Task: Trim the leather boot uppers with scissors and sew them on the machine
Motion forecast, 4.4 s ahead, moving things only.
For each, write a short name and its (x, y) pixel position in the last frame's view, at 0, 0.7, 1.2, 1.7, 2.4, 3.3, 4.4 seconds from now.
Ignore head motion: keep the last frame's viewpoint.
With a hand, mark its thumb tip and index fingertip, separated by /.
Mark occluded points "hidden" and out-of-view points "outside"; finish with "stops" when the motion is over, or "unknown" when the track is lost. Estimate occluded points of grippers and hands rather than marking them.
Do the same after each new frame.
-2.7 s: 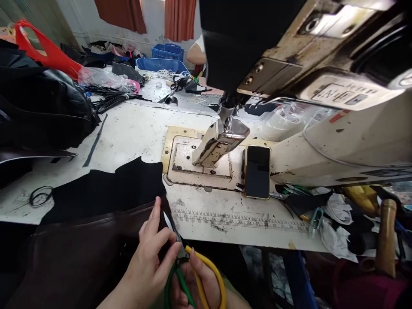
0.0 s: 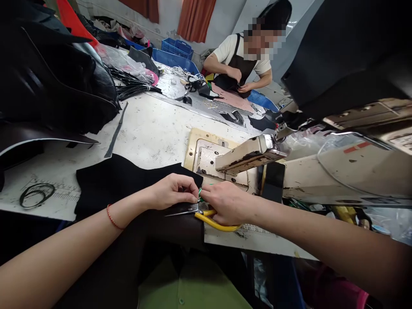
scissors with yellow and green handles: (200, 209) (199, 209) (196, 213) (195, 214) (191, 212) (189, 206) (198, 202)
brown leather boot upper with black lining: (135, 232) (129, 233) (127, 235) (125, 236) (124, 236) (121, 234) (140, 227)
left hand: (198, 199)/(195, 202) (194, 191)/(192, 192) (193, 184)/(190, 186) (191, 181)/(189, 183) (190, 181)/(189, 182) (158, 208)/(154, 211) (177, 195)/(172, 196)
right hand: (210, 212)/(207, 203) (215, 211)/(212, 208) (212, 215)/(210, 214) (215, 216)/(211, 214) (211, 214)/(207, 213) (206, 207)/(203, 204) (219, 206)/(216, 201)

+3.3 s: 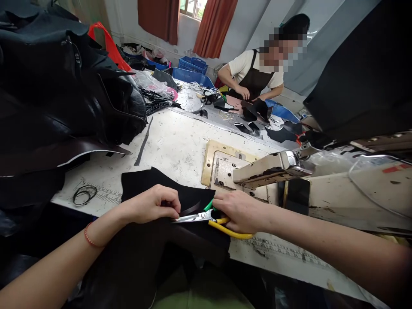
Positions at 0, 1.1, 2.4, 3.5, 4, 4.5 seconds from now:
scissors with yellow and green handles: (209, 216) (218, 213) (179, 210) (256, 200) (213, 139) (173, 129)
brown leather boot upper with black lining: (151, 236) (167, 231) (163, 229) (182, 231) (178, 209) (182, 186)
left hand: (182, 216)/(178, 218) (200, 205)/(195, 205) (195, 183)/(192, 185) (133, 237)/(127, 222) unknown
right hand: (227, 219)/(223, 216) (240, 219)/(237, 214) (194, 218)/(193, 211) (242, 208)/(250, 211) (236, 158)/(228, 148) (202, 126)/(190, 125)

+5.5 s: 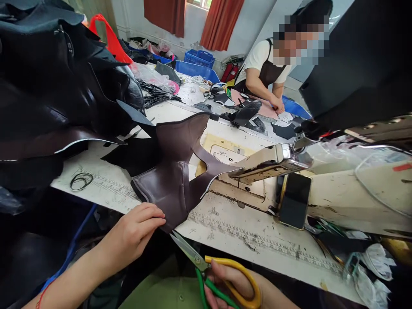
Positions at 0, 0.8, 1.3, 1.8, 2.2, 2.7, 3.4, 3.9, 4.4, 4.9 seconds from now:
scissors with yellow and green handles: (202, 265) (192, 256) (188, 251) (185, 257) (180, 253) (171, 249) (165, 244) (164, 261) (169, 242) (159, 239)
left hand: (155, 222)/(167, 223) (151, 228)/(162, 225) (148, 227)/(159, 226) (159, 228)/(166, 225) (158, 235)/(168, 234) (160, 244)/(168, 243) (144, 211)/(143, 206) (147, 236)/(149, 238) (138, 243)/(133, 259) (125, 215)/(118, 215)
right hand: (212, 255)/outside (198, 252)/(204, 294) (198, 246)/(202, 289) (183, 274)/(204, 285) (186, 251)/(189, 298) (184, 241)/(170, 294) (173, 239)/(162, 286) (175, 256)/(159, 307) (174, 236)/(175, 277) (165, 237)/(165, 279)

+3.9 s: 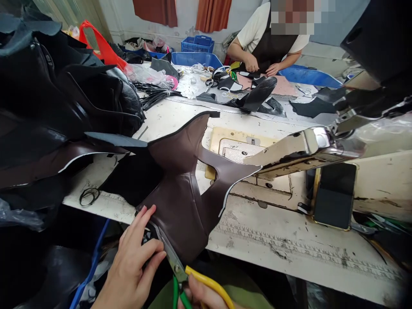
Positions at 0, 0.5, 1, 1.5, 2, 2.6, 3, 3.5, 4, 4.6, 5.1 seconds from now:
scissors with yellow and green handles: (181, 274) (183, 256) (172, 253) (191, 262) (209, 252) (211, 257) (216, 255) (212, 256) (209, 251) (207, 255) (208, 258)
brown leather boot upper with black lining: (180, 180) (180, 183) (175, 183) (177, 188) (178, 190) (179, 196) (179, 195) (179, 198) stops
left hand: (158, 251)/(161, 253) (149, 261)/(146, 278) (133, 231)/(127, 230) (139, 230)/(137, 235) (155, 234)/(149, 226) (166, 250)/(158, 236) (166, 252)/(156, 237) (156, 246)/(156, 242) (155, 253)/(158, 246) (159, 254)/(162, 248) (162, 254)/(164, 251)
right hand: (192, 269)/outside (187, 249)/(193, 297) (178, 251)/(182, 299) (177, 298)/(194, 295) (234, 270)/(225, 263) (242, 281)/(227, 263) (246, 277)/(233, 263) (249, 277)/(232, 267) (241, 267)/(229, 261) (239, 271)/(228, 267) (237, 273)/(229, 272)

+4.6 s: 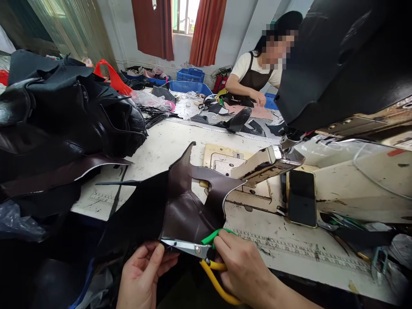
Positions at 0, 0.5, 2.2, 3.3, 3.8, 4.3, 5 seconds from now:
scissors with yellow and green handles: (203, 251) (204, 253) (202, 297) hidden hidden hidden (206, 285)
brown leather boot upper with black lining: (179, 201) (180, 202) (180, 205) (184, 209) (185, 209) (184, 208) (181, 209)
left hand: (165, 243)/(165, 244) (167, 245)/(166, 247) (158, 244)/(156, 247) (175, 258)/(184, 258) (175, 259)/(183, 262) (172, 261)/(178, 261) (163, 251)/(165, 250)
right hand: (230, 264)/(221, 258) (228, 265)/(222, 262) (217, 283)/(222, 294) unknown

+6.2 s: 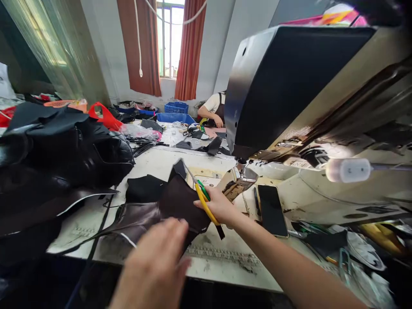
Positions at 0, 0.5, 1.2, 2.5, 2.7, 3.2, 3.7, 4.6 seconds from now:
scissors with yellow and green handles: (199, 189) (221, 222) outside outside outside outside (209, 297) (209, 291)
brown leather boot upper with black lining: (161, 210) (171, 224) (170, 227) (177, 223) (177, 224) (174, 225) stops
left hand: (177, 253)/(180, 222) (194, 269)/(199, 257) (190, 267)/(195, 265) (198, 275)/(200, 282) (196, 281)/(198, 292) (194, 285)/(195, 301) (189, 294)/outside (183, 296)/outside
right hand: (195, 205)/(201, 201) (215, 239)/(216, 233) outside outside (231, 308)/outside (225, 300)/outside (216, 290)/outside (216, 282)/outside

